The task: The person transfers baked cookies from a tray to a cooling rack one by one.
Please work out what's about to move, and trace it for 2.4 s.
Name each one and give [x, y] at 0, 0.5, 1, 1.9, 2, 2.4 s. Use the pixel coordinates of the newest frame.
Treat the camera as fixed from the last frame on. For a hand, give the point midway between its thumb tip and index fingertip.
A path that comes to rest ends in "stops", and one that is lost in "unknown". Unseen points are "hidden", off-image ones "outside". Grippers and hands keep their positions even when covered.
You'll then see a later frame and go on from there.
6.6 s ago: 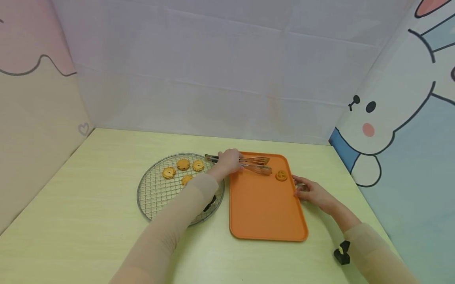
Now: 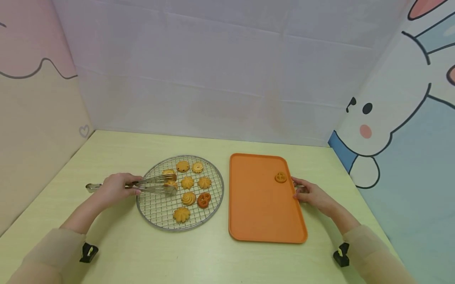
metal tongs: [139, 185] [139, 185] [139, 179] [163, 158] [168, 157] [188, 152]
left hand: [141, 185] [141, 185] [143, 179] [168, 159] [173, 158] [190, 153]

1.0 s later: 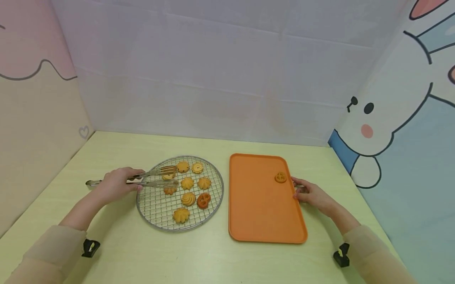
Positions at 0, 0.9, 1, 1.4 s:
metal tongs: [139, 180] [163, 159] [167, 158] [187, 153]
left hand: [143, 180] [168, 160] [172, 159] [189, 154]

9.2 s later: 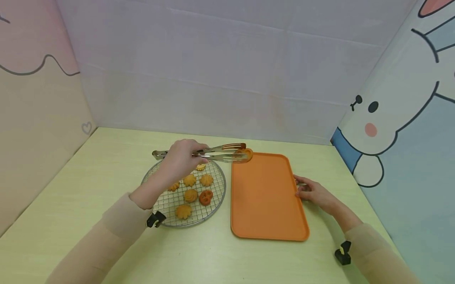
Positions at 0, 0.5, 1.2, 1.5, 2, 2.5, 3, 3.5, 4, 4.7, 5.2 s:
metal tongs: [205, 154] [185, 159] [154, 172] [144, 176] [135, 183] [134, 189] [134, 190] [133, 189] [136, 175] [134, 158] [133, 152]
pretzel-shaped cookie: [245, 155] [226, 156] [196, 168] [186, 174] [176, 185] [173, 195] [172, 198] stops
left hand: [209, 156] [188, 160] [158, 172] [147, 177] [139, 185] [137, 191] [138, 192] [136, 190] [141, 177] [139, 157] [137, 151]

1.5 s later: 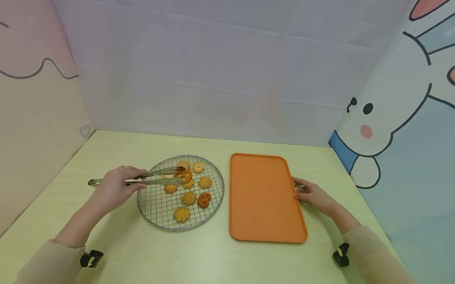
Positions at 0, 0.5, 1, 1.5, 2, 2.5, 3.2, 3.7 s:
metal tongs: [142, 178] [133, 186] [132, 192] [131, 193] [131, 192] [133, 178] [132, 161] [131, 155]
pretzel-shaped cookie: [184, 177] [174, 188] [171, 198] [170, 200] stops
left hand: [145, 180] [137, 188] [135, 194] [136, 195] [134, 193] [139, 179] [137, 160] [135, 154]

